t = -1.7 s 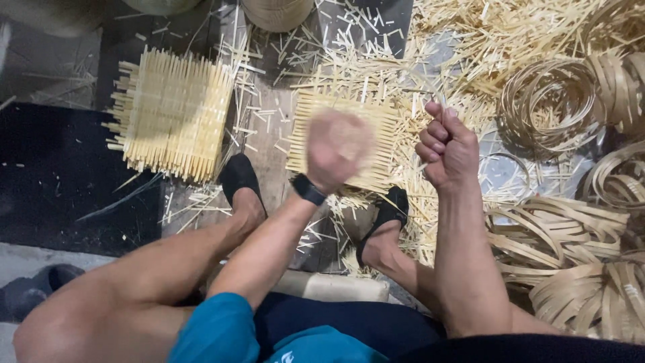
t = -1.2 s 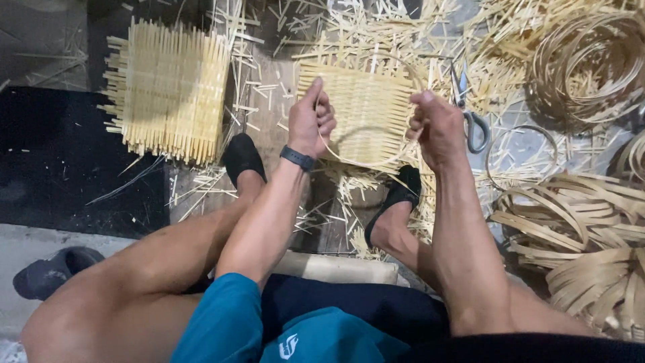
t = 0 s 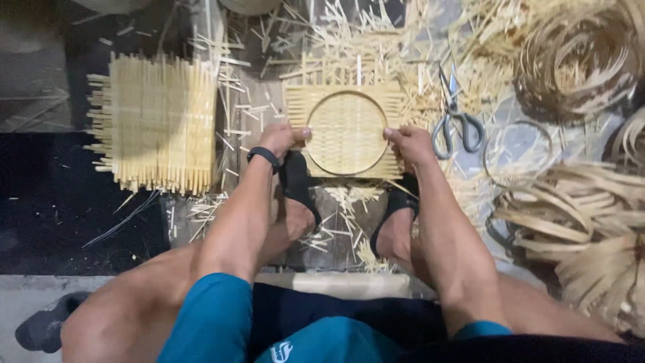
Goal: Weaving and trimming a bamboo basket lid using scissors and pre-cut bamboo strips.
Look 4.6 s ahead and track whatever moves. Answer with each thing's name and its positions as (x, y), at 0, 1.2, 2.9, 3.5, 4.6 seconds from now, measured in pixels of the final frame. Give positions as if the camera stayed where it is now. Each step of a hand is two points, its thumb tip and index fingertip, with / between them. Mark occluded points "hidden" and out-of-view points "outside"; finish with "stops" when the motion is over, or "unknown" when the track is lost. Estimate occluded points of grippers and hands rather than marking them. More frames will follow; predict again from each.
woven bamboo mat for a lid: (345, 131) (345, 131) (344, 129) (357, 130) (373, 126)
thin bamboo ring: (347, 132) (350, 142) (344, 127) (355, 130) (369, 126)
large grey-handled scissors: (453, 111) (453, 111) (453, 111) (453, 111) (439, 146)
left hand: (309, 132)/(305, 132) (307, 140)/(302, 133) (349, 108)/(347, 109) (357, 130)/(349, 102) (372, 140)/(387, 104)
right hand: (385, 131)/(388, 136) (387, 143)/(392, 138) (351, 140)/(353, 138) (459, 106)/(460, 100) (434, 147)/(449, 142)

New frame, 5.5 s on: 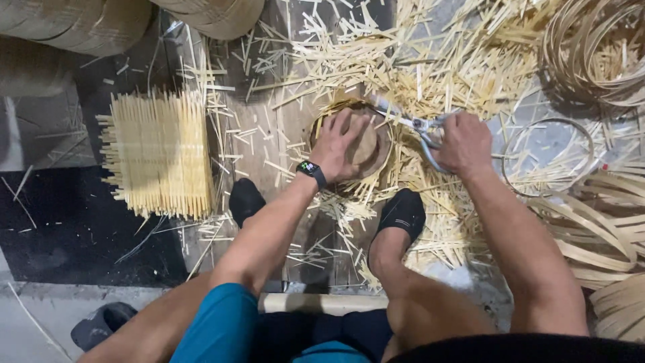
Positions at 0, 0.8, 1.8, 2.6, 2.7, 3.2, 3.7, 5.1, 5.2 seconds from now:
thin bamboo ring: (352, 142) (356, 143) (359, 141) (358, 144) (357, 140) (356, 133) (363, 145) (367, 163) (371, 153)
large grey-handled scissors: (418, 127) (418, 129) (417, 130) (424, 131) (429, 129) (428, 125) (420, 130) (459, 127) (459, 127)
round wooden mold with knob: (354, 143) (357, 142) (359, 141) (359, 144) (358, 141) (356, 133) (362, 145) (366, 163) (370, 153)
left hand: (358, 166)/(366, 115) (382, 160)/(356, 112) (372, 174)/(372, 117) (351, 174)/(389, 138) (376, 177)/(372, 123) (369, 159)/(370, 111) (355, 178)/(386, 140) (348, 112)/(336, 107) (335, 134)/(333, 138)
right hand: (426, 140)/(449, 128) (425, 140)/(446, 132) (421, 148)/(450, 136) (440, 147)/(454, 143) (436, 145)/(456, 138) (432, 144)/(457, 136) (430, 150)/(458, 136) (404, 156)/(406, 157) (404, 165)/(403, 169)

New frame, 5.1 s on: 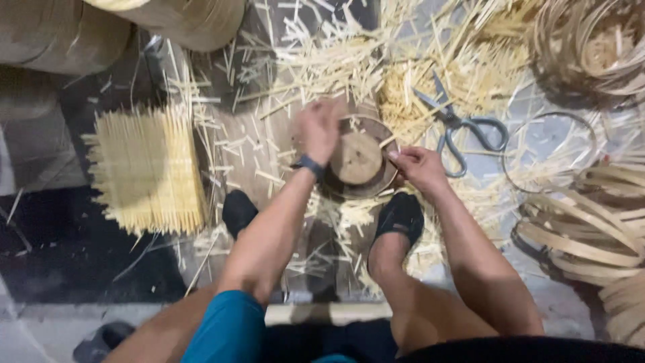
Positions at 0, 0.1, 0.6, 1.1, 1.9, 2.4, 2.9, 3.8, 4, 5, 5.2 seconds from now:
woven bamboo mat for a lid: hidden hidden hidden (350, 149) (322, 140) (278, 12) outside hidden hidden hidden hidden
thin bamboo ring: (357, 157) (361, 147) (360, 146) (350, 149) (322, 140) (278, 12) outside hidden hidden hidden hidden
round wooden mold with knob: (357, 157) (360, 147) (360, 143) (357, 151) (422, 165) (406, 173) (400, 180) (343, 130) (341, 131) hidden hidden
woven bamboo mat for a lid: (146, 169) (146, 169) (146, 169) (146, 169) (146, 169) (146, 169) (146, 169) (147, 161) (117, 164) (345, 127) (341, 123)
thin bamboo ring: (549, 152) (549, 152) (549, 152) (549, 152) (549, 152) (549, 152) (549, 152) (549, 152) (549, 152) (549, 152) (566, 133)
left hand: (335, 106)/(322, 101) (323, 129)/(322, 132) (323, 153)/(331, 151) (327, 161)/(325, 147) (327, 146)/(310, 124) (260, 97)/(266, 82) (121, 6)/outside (180, 161)/(166, 152) (143, 157)/(145, 142) (305, 138)/(294, 134) (304, 137)/(277, 119)
right hand: (395, 149)/(397, 149) (395, 158)/(394, 161) (395, 160)/(390, 168) (380, 158)/(392, 142) (453, 170)/(430, 142) (433, 179)/(412, 155) (425, 185)/(406, 168) (383, 155)/(378, 163) (388, 148)/(383, 154) (477, 133)/(490, 126) (519, 162)/(530, 156)

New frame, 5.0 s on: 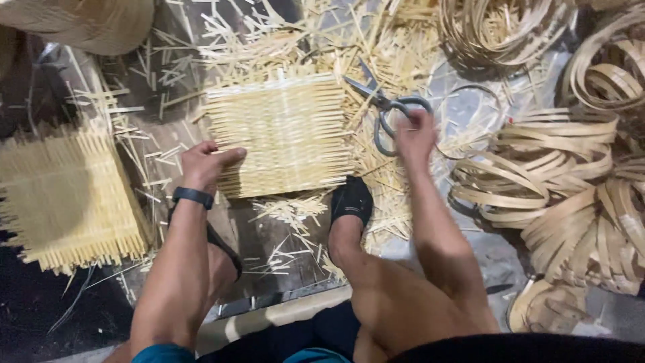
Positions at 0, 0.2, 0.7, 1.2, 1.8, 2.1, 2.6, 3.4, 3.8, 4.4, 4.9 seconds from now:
thin bamboo ring: (468, 121) (464, 117) (393, 141) (344, 278) (343, 274) (314, 188) (291, 177) (275, 141) (279, 139) (284, 149) (278, 140)
left hand: (240, 152)/(228, 150) (239, 151)/(207, 137) (355, 176)/(361, 164) (280, 169)/(321, 210) (243, 169)/(286, 221) (200, 164)/(236, 167) (223, 141)/(231, 162) (225, 136)/(223, 136) (234, 139)/(230, 139) (239, 145)/(234, 146) (264, 108)/(267, 104)
right hand: (396, 126)/(406, 118) (436, 146)/(442, 140) (415, 131)/(429, 124) (319, 242)/(304, 233) (287, 230)/(290, 227) (387, 160)/(348, 178) (345, 143)/(347, 174) (314, 129)/(319, 124) (320, 130)/(326, 128) (322, 138)/(326, 132) (264, 199)/(260, 156)

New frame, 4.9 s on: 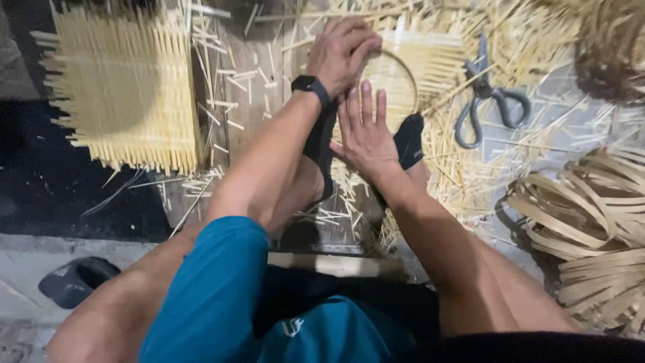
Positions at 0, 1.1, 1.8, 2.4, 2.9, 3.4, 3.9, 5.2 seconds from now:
large grey-handled scissors: (483, 90) (483, 90) (483, 90) (491, 101) (482, 146) (452, 155) (453, 123) (441, 106)
round wooden mold with knob: hidden hidden hidden (377, 107) (380, 128) (373, 111) (383, 111) (388, 121)
woven bamboo mat for a lid: (388, 86) (373, 91) (393, 85) (382, 112) (388, 134) (377, 119) (387, 118) (380, 122)
thin bamboo ring: (371, 93) (372, 91) (391, 82) (375, 107) (377, 128) (372, 111) (382, 111) (387, 121)
left hand: (372, 50)/(375, 47) (378, 47)/(367, 54) (404, 84)/(388, 59) (393, 132)/(355, 94) (382, 154)/(397, 91) (392, 138)/(378, 82) (396, 141)/(390, 85) (394, 143)/(398, 87)
right hand: (330, 151)/(345, 104) (408, 41)/(408, 48) (597, 112)/(605, 115) (475, 149)/(501, 136) (455, 152)/(458, 155) (427, 160)/(438, 169) (450, 135)/(470, 130) (449, 125)/(472, 120)

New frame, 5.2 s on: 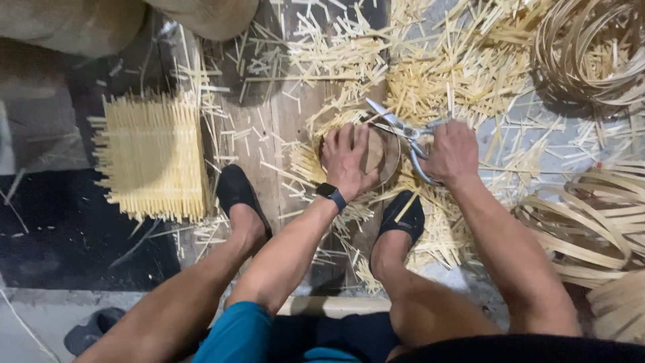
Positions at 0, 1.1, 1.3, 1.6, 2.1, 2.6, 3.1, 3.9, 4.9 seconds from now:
large grey-handled scissors: (410, 134) (405, 146) (422, 151) (412, 145) (426, 145) (414, 143) (466, 120) (456, 121) (456, 121)
round wooden mold with knob: (362, 152) (354, 156) (353, 155) (354, 149) (351, 150) (347, 151) (345, 151) (356, 160) (364, 155)
thin bamboo ring: (361, 152) (354, 156) (353, 155) (354, 149) (351, 150) (347, 151) (345, 150) (356, 158) (360, 145)
left hand: (372, 171)/(364, 123) (370, 173)/(342, 123) (372, 180)/(351, 121) (369, 179)/(359, 124) (369, 182)/(358, 128) (354, 188)/(365, 136) (343, 124)/(331, 109) (322, 134)/(318, 132) (338, 158)/(340, 146)
right hand: (423, 150)/(445, 143) (410, 156)/(443, 150) (426, 153)/(448, 152) (421, 156)/(442, 143) (427, 155)/(445, 142) (425, 154)/(436, 140) (444, 148)/(484, 133) (390, 167)/(391, 173) (380, 165)/(401, 146)

